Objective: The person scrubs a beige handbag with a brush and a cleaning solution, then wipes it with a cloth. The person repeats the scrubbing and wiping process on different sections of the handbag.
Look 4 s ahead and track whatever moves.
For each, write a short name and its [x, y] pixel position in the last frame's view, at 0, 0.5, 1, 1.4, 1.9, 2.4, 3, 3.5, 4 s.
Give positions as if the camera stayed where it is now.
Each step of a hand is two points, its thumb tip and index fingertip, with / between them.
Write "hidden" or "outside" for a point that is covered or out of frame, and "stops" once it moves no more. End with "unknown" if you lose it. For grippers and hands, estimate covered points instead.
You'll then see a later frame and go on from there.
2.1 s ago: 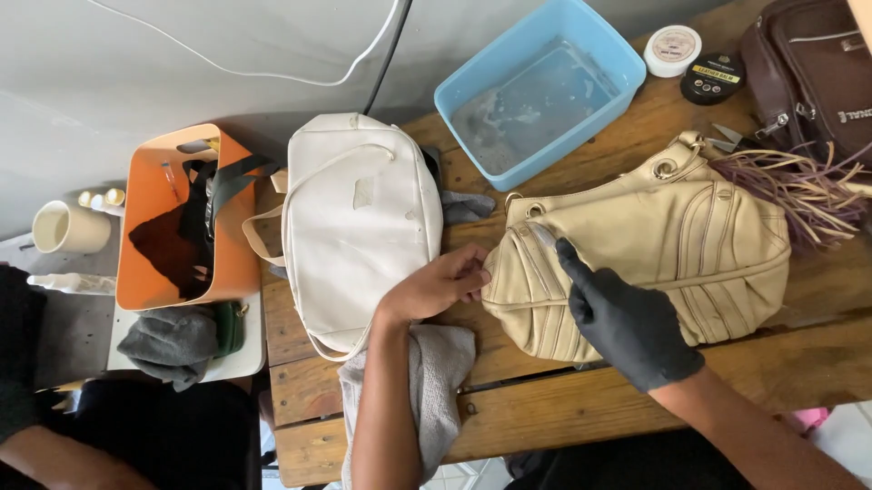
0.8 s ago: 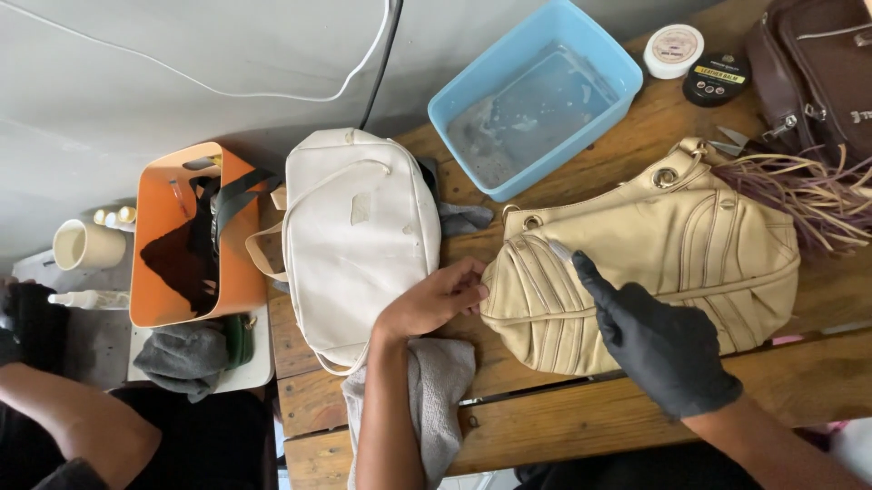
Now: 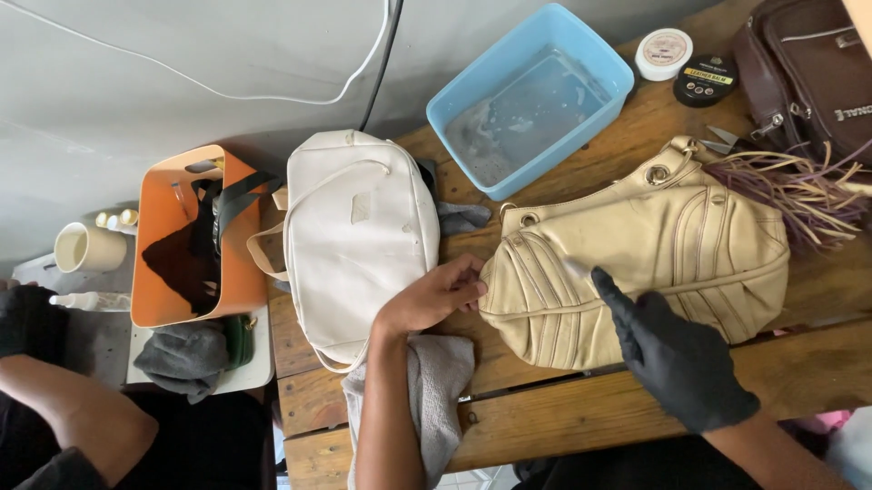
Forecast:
small toothbrush: [585, 271] [529, 274] [515, 279] [514, 295] [533, 301] [529, 265] [524, 252] [567, 263] [578, 309]
left hand: [486, 287]/[490, 287] [484, 289]/[491, 287] [468, 286]/[491, 272] [471, 281]/[485, 276] [479, 284]/[490, 282] stops
right hand: [621, 326]/[601, 275] [569, 309]/[548, 271] [553, 297]/[542, 291] [550, 317]/[526, 289] [573, 329]/[544, 294] [568, 280]/[546, 259] [561, 267]/[542, 245] [605, 280]/[592, 260] [616, 334]/[593, 303]

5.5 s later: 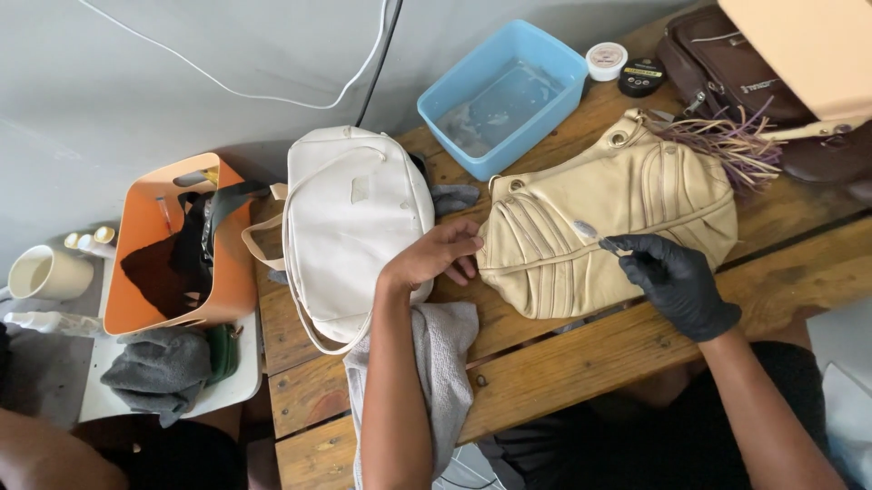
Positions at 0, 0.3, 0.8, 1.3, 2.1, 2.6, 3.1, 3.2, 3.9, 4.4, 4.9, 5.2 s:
small toothbrush: [598, 238] [589, 227] [575, 232] [540, 259] [540, 223] [467, 113] [612, 157] [643, 218] [666, 255] [685, 255] [636, 286] [650, 269]
light grey towel: [432, 367] [432, 367] [432, 367] [432, 367] [432, 367] [432, 367] [432, 367] [432, 367] [432, 367] [432, 367] [409, 364] [393, 383]
left hand: [483, 242]/[483, 246] [482, 244]/[485, 239] [479, 246]/[481, 240] [480, 243]/[481, 238] [480, 233]/[481, 244] [486, 240]/[483, 247] [497, 256]/[490, 240] [497, 255]/[488, 239] [499, 260]/[490, 245] [479, 244]/[468, 248] [512, 348]/[452, 294] [433, 389]/[414, 344]
right hand: [626, 264]/[619, 243] [613, 257]/[604, 227] [603, 262]/[596, 243] [571, 292]/[558, 272] [580, 241]/[559, 214] [471, 99]/[482, 112] [636, 186]/[623, 155] [671, 249]/[665, 227] [689, 288]/[682, 269] [709, 296]/[706, 286] [666, 337]/[652, 296] [681, 312]/[669, 279]

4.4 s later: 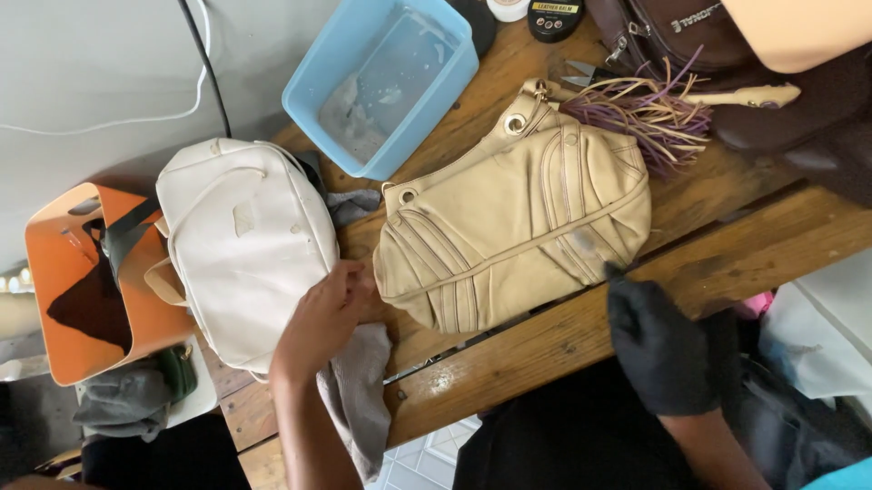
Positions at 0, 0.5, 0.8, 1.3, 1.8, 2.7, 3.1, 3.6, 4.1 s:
small toothbrush: [597, 256] [545, 293] [559, 274] [515, 295] [512, 294] [517, 285] [517, 264] [546, 297] [566, 294]
light grey towel: [357, 388] [330, 391] [324, 403] [292, 430] stops
left hand: [366, 283]/[365, 275] [416, 380]/[353, 329] [347, 423]/[321, 386] [324, 386]/[283, 394] [365, 259]/[382, 259] [354, 224]/[381, 242] [360, 221]/[379, 245] [366, 204]/[365, 238] [365, 203]/[374, 235]
right hand: [617, 303]/[615, 292] [573, 346]/[558, 307] [588, 321]/[576, 288] [554, 337]/[533, 308] [552, 307]/[533, 289] [561, 285]/[536, 278] [563, 254]/[537, 247] [580, 306]/[563, 286] [594, 311]/[598, 308]

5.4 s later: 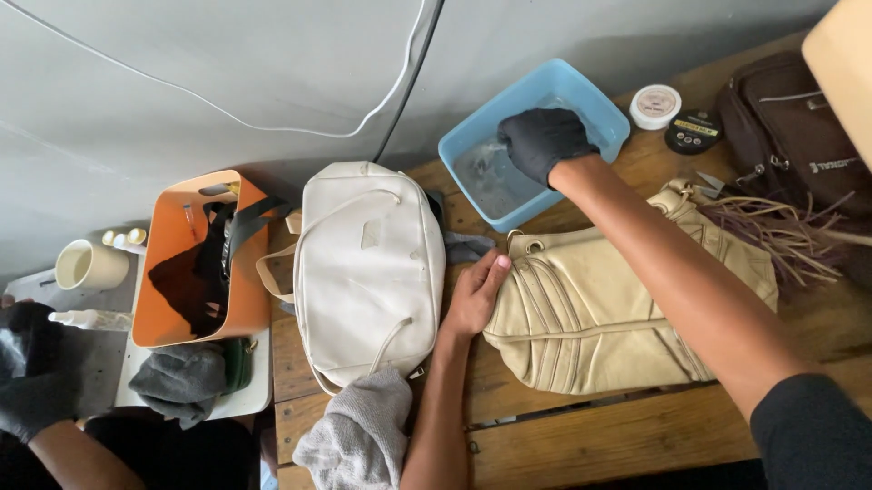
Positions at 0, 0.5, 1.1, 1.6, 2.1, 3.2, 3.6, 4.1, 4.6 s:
small toothbrush: [496, 152] [584, 242] [619, 356] [631, 349] [628, 352] [622, 358] [605, 387] [605, 384] [610, 374]
right hand: [507, 137]/[512, 141] [625, 256]/[612, 235] [657, 375]/[650, 355] [669, 358]/[661, 339] [664, 365]/[651, 344] [677, 379]/[652, 360] [651, 401]/[625, 382] [649, 392]/[626, 379] [644, 383]/[633, 363]

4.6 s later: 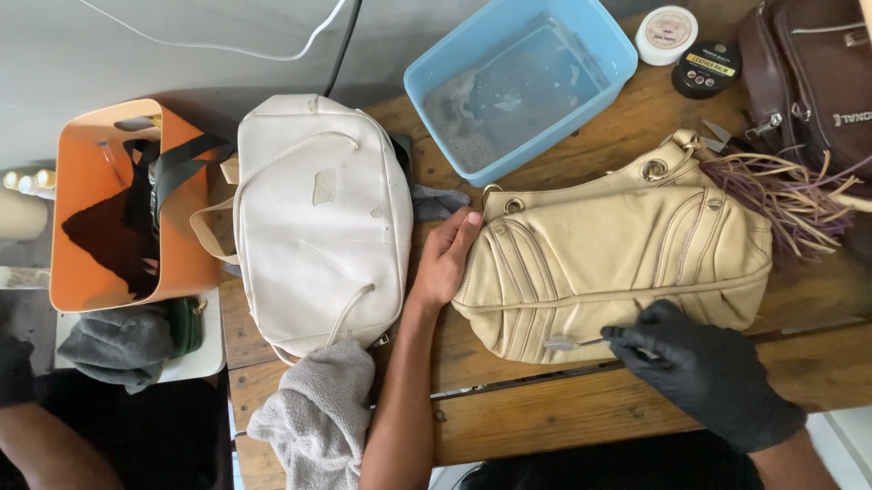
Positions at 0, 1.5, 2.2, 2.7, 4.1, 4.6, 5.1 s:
small toothbrush: [586, 342] [560, 312] [530, 285] [522, 282] [525, 245] [533, 238] [531, 263]
left hand: [476, 214]/[464, 244] [477, 214]/[464, 244] [461, 208]/[473, 243] [461, 204]/[477, 247] [446, 208]/[475, 244] stops
right hand: [621, 353]/[611, 332] [600, 319]/[581, 302] [566, 306]/[546, 281] [555, 310]/[538, 279] [547, 254]/[574, 258] [560, 247]/[563, 233] [555, 260]/[564, 272]

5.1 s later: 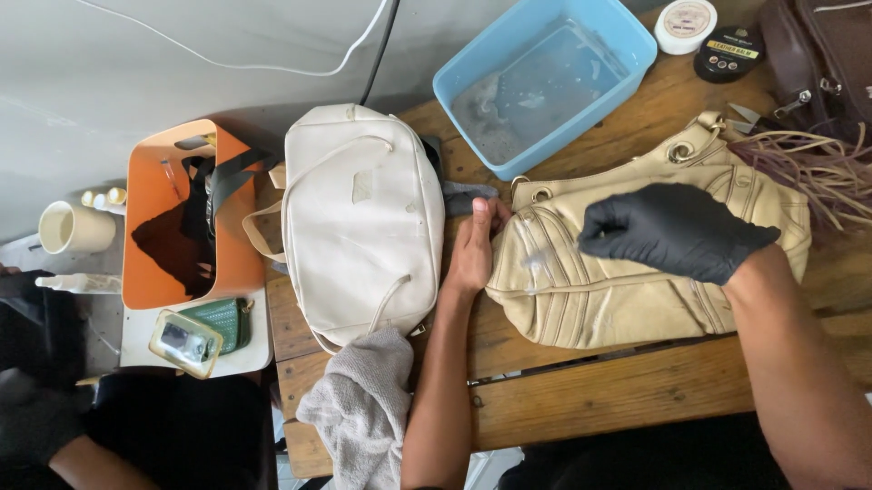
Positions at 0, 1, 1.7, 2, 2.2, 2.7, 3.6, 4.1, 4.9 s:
small toothbrush: [559, 250] [571, 271] [571, 238] [578, 223] [597, 226] [588, 249] [541, 226] [499, 112] [585, 291]
left hand: [475, 199]/[506, 236] [478, 201]/[505, 237] [481, 200]/[506, 239] [484, 201]/[507, 239] [485, 200]/[509, 238] [488, 202]/[507, 239] [487, 207]/[505, 244] stops
right hand: [582, 246]/[592, 259] [588, 255]/[597, 262] [596, 227]/[609, 231] [607, 209]/[622, 215] [622, 215]/[642, 219] [611, 237]/[636, 239] [583, 221]/[592, 221] [521, 108]/[511, 109] [629, 279]/[594, 273]

